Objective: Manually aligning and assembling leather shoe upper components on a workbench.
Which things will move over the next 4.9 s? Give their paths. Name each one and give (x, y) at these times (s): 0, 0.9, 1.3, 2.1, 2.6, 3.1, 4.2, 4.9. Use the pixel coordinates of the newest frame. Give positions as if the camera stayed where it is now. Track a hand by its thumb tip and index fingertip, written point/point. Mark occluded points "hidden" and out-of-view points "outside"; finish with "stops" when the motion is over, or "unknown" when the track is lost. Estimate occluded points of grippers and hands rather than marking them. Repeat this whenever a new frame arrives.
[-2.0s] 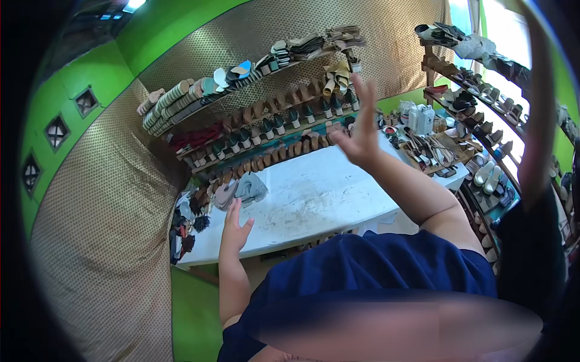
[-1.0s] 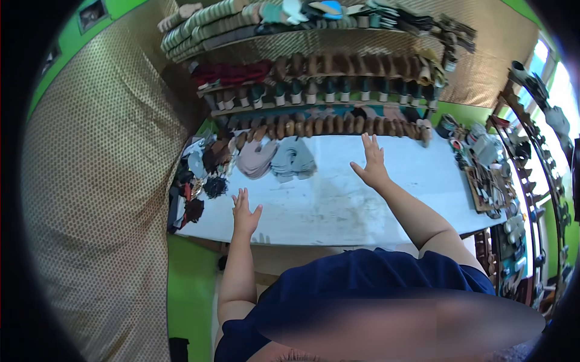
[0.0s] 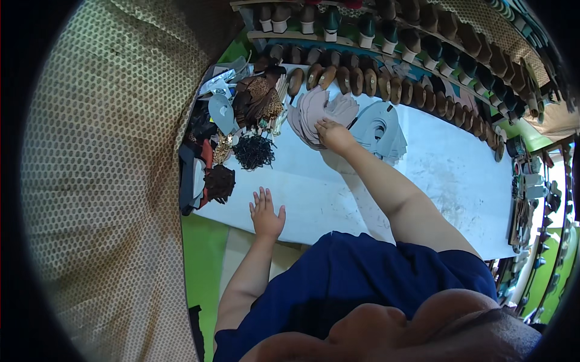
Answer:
pink U-shaped leather shoe upper: (313, 116) (336, 210) (347, 212) (353, 214) stops
thin black trim strip: hidden hidden hidden hidden hidden (246, 125) (391, 175) (380, 183)
right hand: (321, 135)/(315, 123) (354, 206)/(345, 205) (368, 218)/(361, 214) (301, 173)/(299, 170) (278, 168)/(276, 166) (247, 111)/(247, 110) (391, 178)/(391, 175) (381, 186)/(380, 185)

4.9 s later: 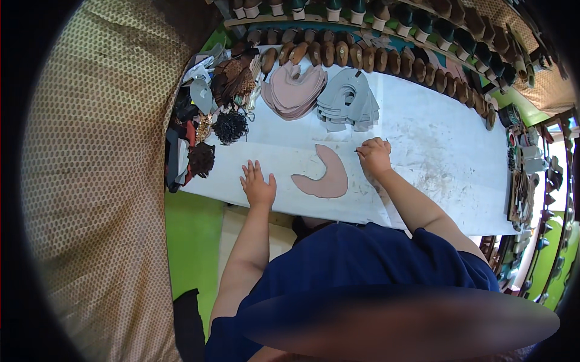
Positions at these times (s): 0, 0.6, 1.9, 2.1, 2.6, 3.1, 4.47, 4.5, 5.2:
thin black trim strip: (359, 151) (378, 152) (337, 166) (337, 166) (324, 170) (326, 170) (325, 184) (325, 185) (326, 190)
left hand: (270, 176)/(256, 162) (273, 178)/(260, 163) (293, 192)/(292, 173) (294, 193)/(295, 175) (300, 201)/(299, 179) (303, 199)/(301, 176) (301, 201)/(300, 177) (302, 201)/(299, 177) (307, 201)/(307, 177)
right hand: (360, 154)/(359, 152) (378, 144)/(378, 142) (300, 179)/(300, 176) (301, 178)/(299, 173) (354, 163)/(351, 158) (354, 165)/(354, 163) (355, 194)/(354, 190) (355, 193)/(353, 189) (354, 202)/(353, 201)

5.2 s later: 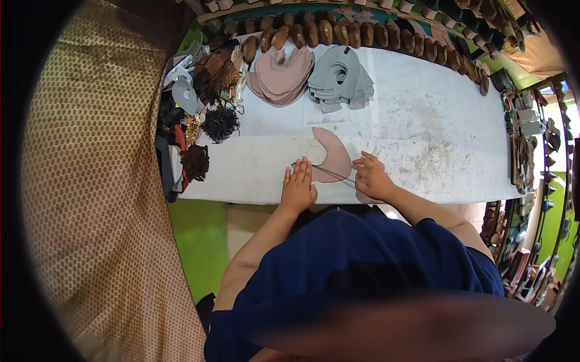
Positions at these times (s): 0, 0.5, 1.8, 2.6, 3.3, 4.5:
pink U-shaped leather shoe upper: (336, 167) (336, 167) (336, 167) (336, 167) (331, 172) (308, 185)
thin black trim strip: (330, 173) (330, 170) (328, 158) (327, 155) (324, 161) (321, 165)
left hand: (312, 186)/(308, 162) (312, 185)/(308, 162) (326, 185)/(317, 159) (328, 184)/(320, 159) (312, 179)/(309, 177) (320, 194)/(314, 167)
right hand: (360, 181)/(359, 180) (361, 178)/(364, 177) (352, 142)/(346, 130) (344, 144)/(344, 138) (343, 180)/(342, 178) (342, 156)/(342, 153)

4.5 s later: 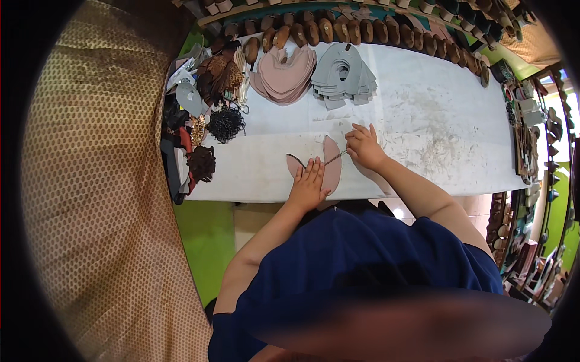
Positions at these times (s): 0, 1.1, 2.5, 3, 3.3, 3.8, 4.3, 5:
thin black trim strip: (329, 161) (314, 170) (320, 168) (316, 163) (316, 162) (315, 160) (288, 156) (287, 155)
left hand: (328, 189)/(322, 163) (296, 184)/(287, 169) (316, 194)/(314, 169) (317, 193)/(314, 168) (317, 193)/(313, 168) (320, 191)/(310, 165) (322, 179)/(317, 154) (322, 180)/(317, 154)
right hand: (350, 151)/(349, 148) (344, 179)/(340, 178) (338, 165)/(337, 162) (326, 151)/(326, 145) (325, 150)/(324, 144) unknown

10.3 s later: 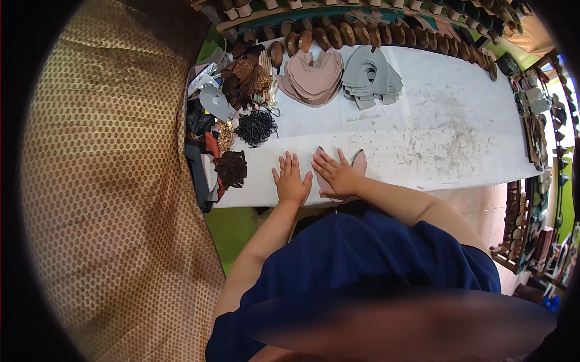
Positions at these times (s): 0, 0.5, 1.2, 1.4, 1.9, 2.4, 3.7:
pink U-shaped leather shoe upper: (339, 195) (339, 195) (332, 183) (336, 177) (403, 130) (454, 52) (423, 87)
thin black trim strip: (331, 167) (331, 167) (338, 173) (338, 174) hidden hidden (422, 78)
right hand: (319, 192)/(315, 161) (332, 183)/(326, 151) (343, 198)/(330, 187) (350, 182)/(339, 174) (409, 132)/(404, 125) (452, 69)/(445, 59) (317, 101)/(306, 80)

